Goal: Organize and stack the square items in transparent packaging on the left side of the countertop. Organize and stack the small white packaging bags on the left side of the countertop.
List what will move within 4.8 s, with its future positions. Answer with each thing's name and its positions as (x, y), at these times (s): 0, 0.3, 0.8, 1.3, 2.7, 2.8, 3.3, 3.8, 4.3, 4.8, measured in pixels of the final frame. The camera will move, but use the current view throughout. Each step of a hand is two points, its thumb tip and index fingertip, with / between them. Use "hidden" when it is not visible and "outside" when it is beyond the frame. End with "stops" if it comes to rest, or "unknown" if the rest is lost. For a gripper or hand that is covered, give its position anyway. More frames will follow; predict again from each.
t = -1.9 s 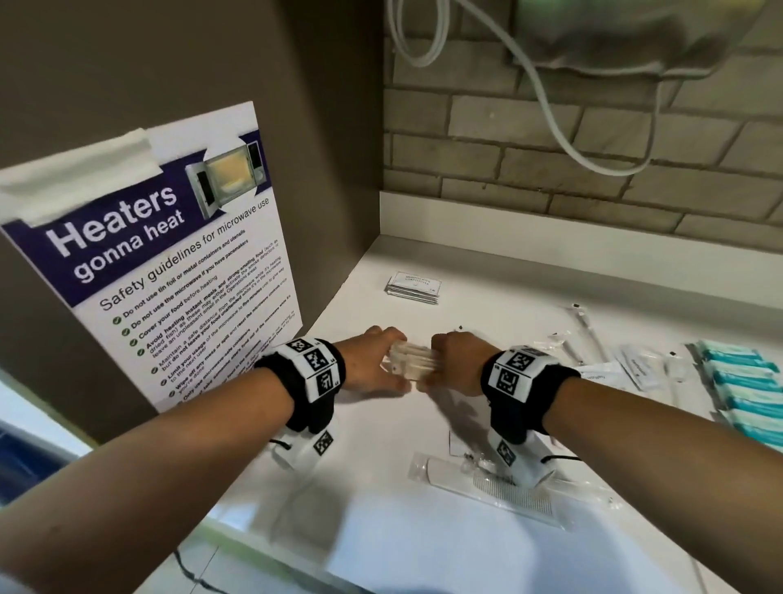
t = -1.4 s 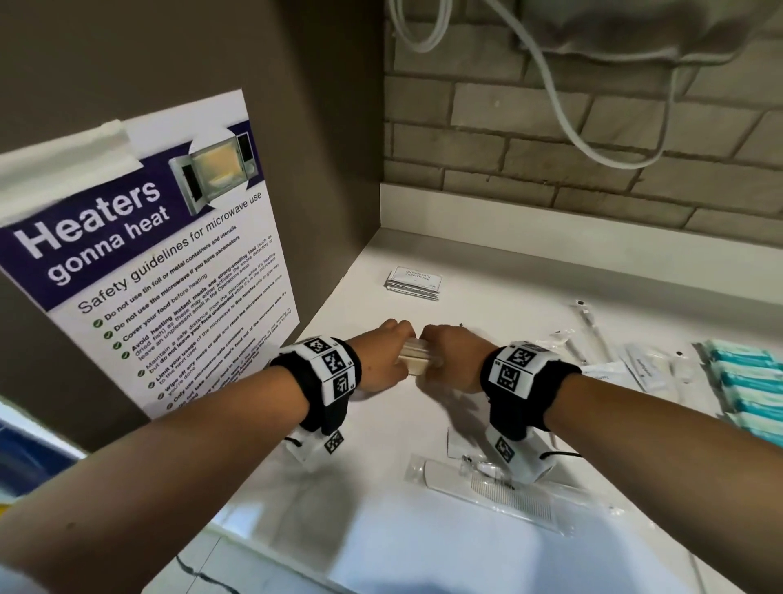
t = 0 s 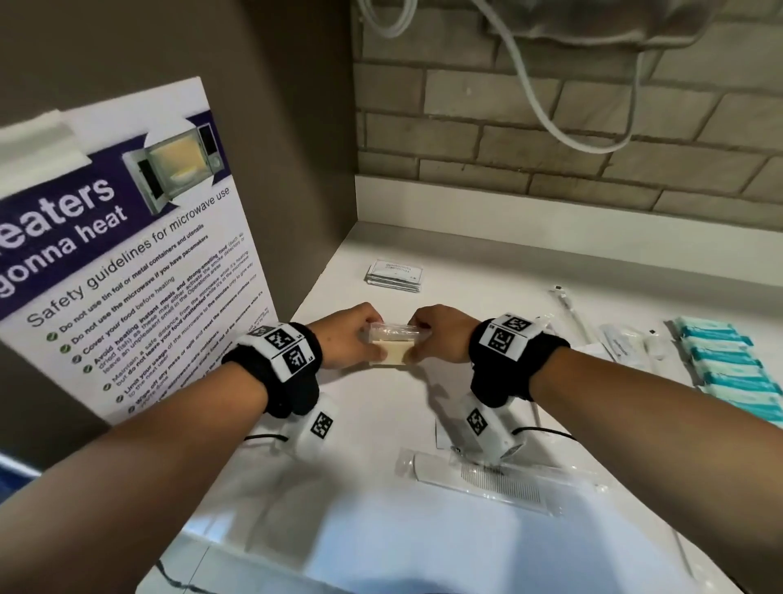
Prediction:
stack of yellow squares in clear wrappers: (393, 345) (385, 317) (382, 308) stops
white toothpaste sachet: (450, 436) (450, 436) (450, 436) (450, 436) (501, 441) (496, 404) (533, 338) (539, 323) (531, 284) (617, 290)
white toothpaste sachet: hidden hidden hidden hidden (502, 361) (508, 367) (567, 313) (610, 284) (599, 243) (645, 273)
left hand: (384, 353)/(380, 328) (382, 320)/(362, 299) (379, 304)/(360, 299) (373, 304)/(343, 281) (479, 435)/(484, 429) (487, 407)/(483, 403) (529, 356)/(535, 349) (532, 337)/(538, 302) (525, 296)/(525, 274) (605, 267)/(622, 268)
right hand: (405, 358)/(410, 336) (395, 328)/(402, 317) (389, 314)/(402, 295) (389, 310)/(412, 292) (524, 366)/(513, 362) (530, 368)/(520, 362) (604, 335)/(585, 325) (614, 311)/(615, 243) (593, 243)/(619, 227) (642, 277)/(671, 258)

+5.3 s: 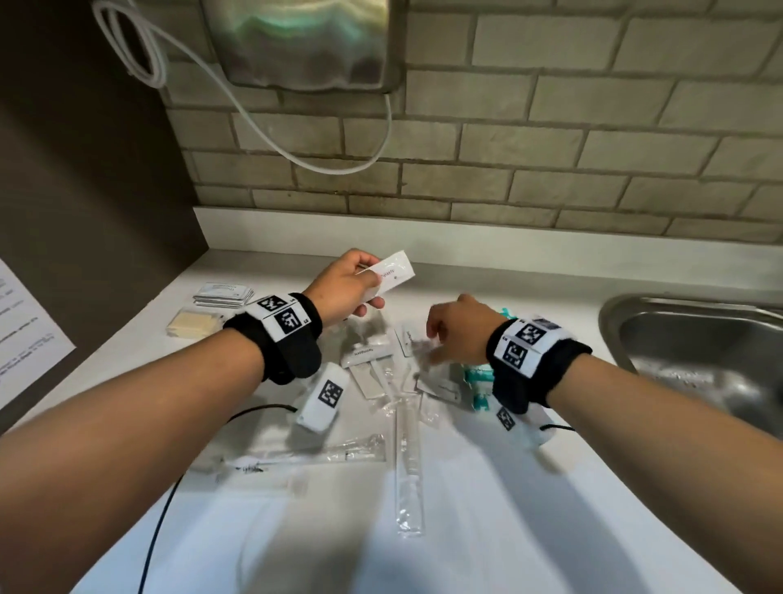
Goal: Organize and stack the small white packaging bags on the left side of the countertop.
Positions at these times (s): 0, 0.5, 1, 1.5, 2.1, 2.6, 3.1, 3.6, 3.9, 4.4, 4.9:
white toothpaste sachet: (387, 273) (354, 270) (358, 279) (334, 293) (329, 303) (290, 286) (289, 289) (285, 304) (247, 329) (224, 373) (229, 386)
white toothpaste sachet: (387, 273) (355, 270) (358, 277) (334, 291) (326, 302) (285, 285) (284, 288) (280, 304) (241, 328) (218, 372) (224, 385)
white toothpaste sachet: (440, 389) (416, 373) hidden hidden (329, 301) (283, 286) (278, 287) (272, 302) (231, 327) (209, 372) (215, 385)
white toothpaste sachet: (407, 339) (407, 339) (403, 320) (400, 301) (334, 302) (292, 287) (287, 288) (281, 304) (242, 328) (218, 372) (224, 385)
white toothpaste sachet: (369, 354) (369, 354) (369, 354) (369, 354) (369, 354) (369, 354) (365, 333) (284, 303) (243, 328) (221, 372) (226, 385)
left hand: (376, 276)/(382, 267) (356, 287)/(354, 265) (363, 291)/(356, 272) (326, 294)/(339, 284) (345, 271)/(354, 290) (275, 278)/(278, 279) (262, 274)/(291, 268) (262, 293)/(286, 285) (230, 327)/(256, 314) (200, 368)/(217, 367) (204, 387)/(220, 376)
right hand: (421, 360)/(428, 336) (420, 370)/(422, 358) (417, 351)/(415, 334) (395, 315)/(407, 301) (328, 321)/(344, 283) (339, 315)/(351, 308) (366, 335)/(363, 329) (279, 303)/(290, 282) (243, 330)/(265, 313) (222, 383)/(237, 364) (217, 398)/(240, 374)

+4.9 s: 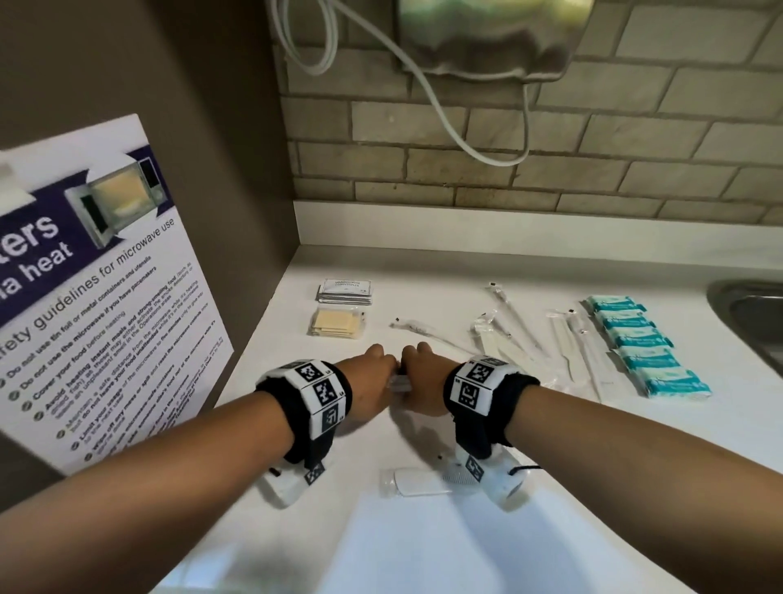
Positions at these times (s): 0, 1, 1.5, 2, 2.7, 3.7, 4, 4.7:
stack of yellow squares in clear wrappers: (336, 322) (336, 322) (336, 322) (336, 322) (333, 320) (348, 300) (346, 311) (348, 304)
white toothpaste sachet: (399, 383) (334, 370) (330, 358) stops
white toothpaste sachet: (399, 383) (334, 370) (330, 358) (329, 356) hidden hidden hidden hidden
white toothpaste sachet: (399, 383) (334, 370) (330, 358) (329, 356) hidden hidden hidden hidden
white toothpaste sachet: (399, 383) (334, 370) (330, 358) (329, 356) hidden hidden hidden hidden
white toothpaste sachet: (399, 383) (334, 370) (330, 358) stops
left hand: (389, 385)/(390, 374) (317, 360)/(318, 343) (316, 354)/(310, 338) (312, 345)/(303, 334) (334, 321)/(318, 334) (346, 300)/(349, 284) (345, 309)/(349, 296) (347, 305)/(348, 285)
right hand: (396, 396)/(405, 371) (355, 385)/(355, 373) (348, 367)/(358, 366) (343, 356)/(370, 355) (353, 326)/(361, 328) (344, 321)/(343, 303) (347, 332)/(342, 312) (349, 322)/(346, 306)

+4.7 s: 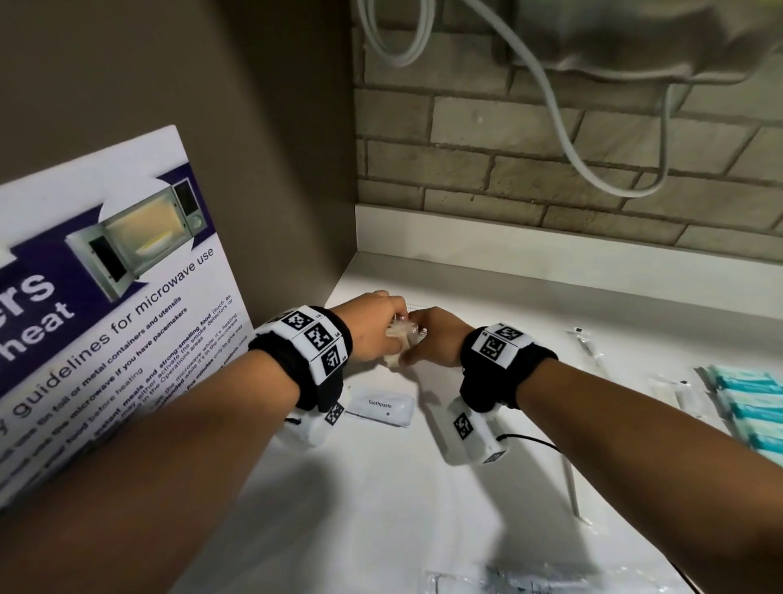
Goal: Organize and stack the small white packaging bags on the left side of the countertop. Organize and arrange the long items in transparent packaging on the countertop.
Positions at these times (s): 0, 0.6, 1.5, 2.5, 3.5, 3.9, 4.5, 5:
stack of yellow squares in clear wrappers: (403, 339) (400, 331) (393, 351) (385, 352) (387, 358) stops
toothbrush in clear wrapper: hidden hidden hidden hidden hidden (512, 399) (517, 375) (499, 451)
white comb in clear wrapper: (575, 487) (575, 487) (575, 487) (575, 487) (575, 487) (610, 513) (676, 476) (649, 491)
left hand: (402, 344)/(405, 317) (396, 343)/(393, 318) (385, 360)/(381, 340) (371, 348)/(361, 300) (378, 336)/(371, 302) (500, 377)/(503, 356) (535, 355)/(535, 353) (513, 451)/(529, 466)
right hand: (402, 362)/(399, 340) (408, 352)/(410, 334) (401, 372)/(403, 343) (402, 361)/(404, 351) (432, 338)/(437, 326) (552, 428)/(598, 442) (630, 408)/(638, 419) (603, 474)/(614, 445)

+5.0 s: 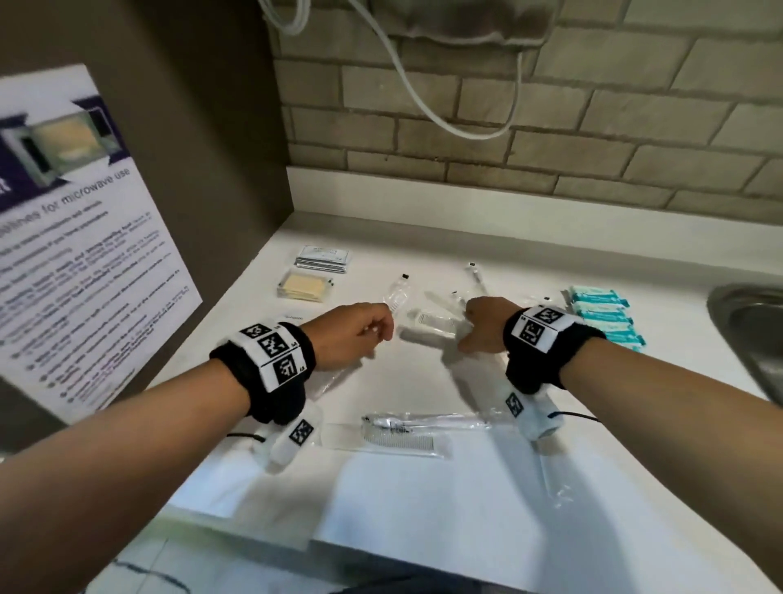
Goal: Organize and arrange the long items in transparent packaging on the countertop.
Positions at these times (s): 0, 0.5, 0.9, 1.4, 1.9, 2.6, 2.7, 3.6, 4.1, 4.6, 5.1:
toothbrush in clear wrapper: (367, 328) (384, 386) (372, 302) (410, 231) (434, 198) (433, 281) (431, 283) (371, 280) stops
toothbrush in clear wrapper: (434, 423) (444, 421) (387, 310) (414, 225) (429, 265) (435, 332) (436, 336) (402, 341) (399, 315) hidden hidden
toothbrush in clear wrapper: (478, 280) (478, 280) (478, 280) (478, 280) (478, 280) (478, 280) (478, 280) (429, 302) (433, 280) stops
toothbrush in clear wrapper: (482, 331) (482, 331) (482, 331) (482, 331) (482, 331) (482, 331) (482, 331) (428, 348) (417, 315) hidden hidden
toothbrush in clear wrapper: (548, 463) (548, 463) (548, 463) (548, 463) (548, 463) (548, 463) (548, 463) (548, 463) (544, 441) (503, 346) (515, 341)
white comb in clear wrapper: (382, 438) (382, 438) (382, 438) (378, 435) (506, 323) (505, 255) (513, 250) (498, 284) (565, 283) (557, 302) (568, 250)
white comb in clear wrapper: (443, 325) (488, 310) (436, 310) (399, 411) (502, 318) (508, 249) (518, 245) (502, 283) (568, 282) (561, 301) (570, 249)
left hand: (380, 330)/(389, 338) (400, 430)/(398, 390) (383, 318)/(378, 294) (413, 264)/(407, 229) (450, 205)/(431, 196) (442, 295)/(428, 286) (452, 303)/(433, 281) (434, 338)/(448, 313) (552, 455)/(552, 439) (517, 342)/(509, 329) (582, 258)/(572, 261)
right hand: (457, 352)/(473, 336) (483, 331)/(496, 340) (423, 351)/(447, 341) (431, 437)/(422, 416) (512, 338)/(534, 335) (503, 272)/(520, 278) (512, 272)/(530, 277) (507, 309)/(519, 310) (568, 310)/(582, 314) (562, 332)/(575, 332) (546, 288)/(567, 288)

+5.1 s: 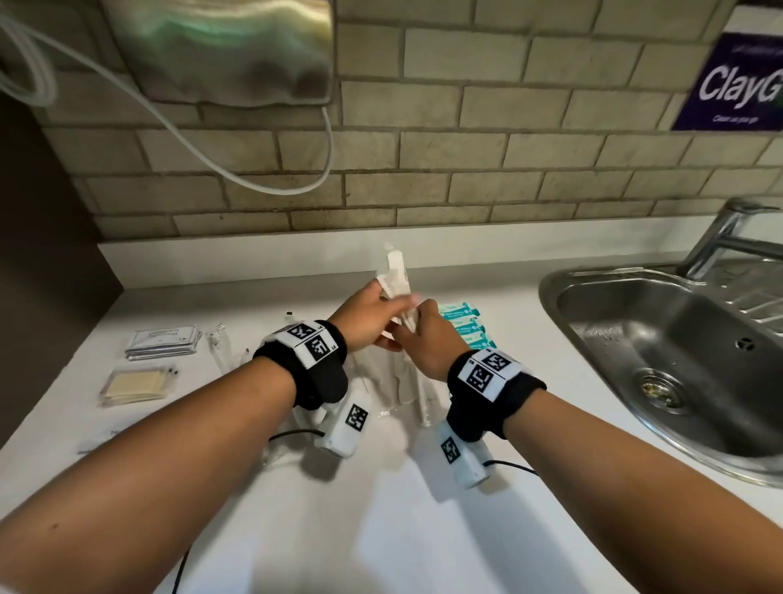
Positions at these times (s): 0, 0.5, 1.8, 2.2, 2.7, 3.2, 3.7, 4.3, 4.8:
toothbrush in clear wrapper: (223, 352) (223, 352) (223, 352) (223, 352) (231, 371) (234, 382) (228, 403) (222, 395) (224, 403)
toothbrush in clear wrapper: hidden hidden hidden (260, 412) (254, 407) (261, 388) (250, 393) stops
toothbrush in clear wrapper: (425, 394) (419, 370) (379, 347) (318, 360) (308, 336) stops
white comb in clear wrapper: (399, 288) (362, 349) (349, 347) stops
white comb in clear wrapper: (399, 288) (362, 349) stops
left hand: (413, 293)/(410, 295) (361, 330)/(356, 327) (348, 360)/(333, 351) (307, 412)/(307, 382) (240, 374)/(239, 367) (248, 400)/(239, 385) (241, 365)/(227, 372) (232, 402)/(219, 406) (221, 402)/(230, 404)
right hand: (392, 327)/(412, 321) (418, 397)/(425, 390) (389, 339)/(384, 328) (333, 366)/(330, 369) (259, 428)/(249, 387) (262, 434)/(259, 372) (252, 388)/(255, 377) (253, 400)/(268, 397) (265, 402)/(275, 400)

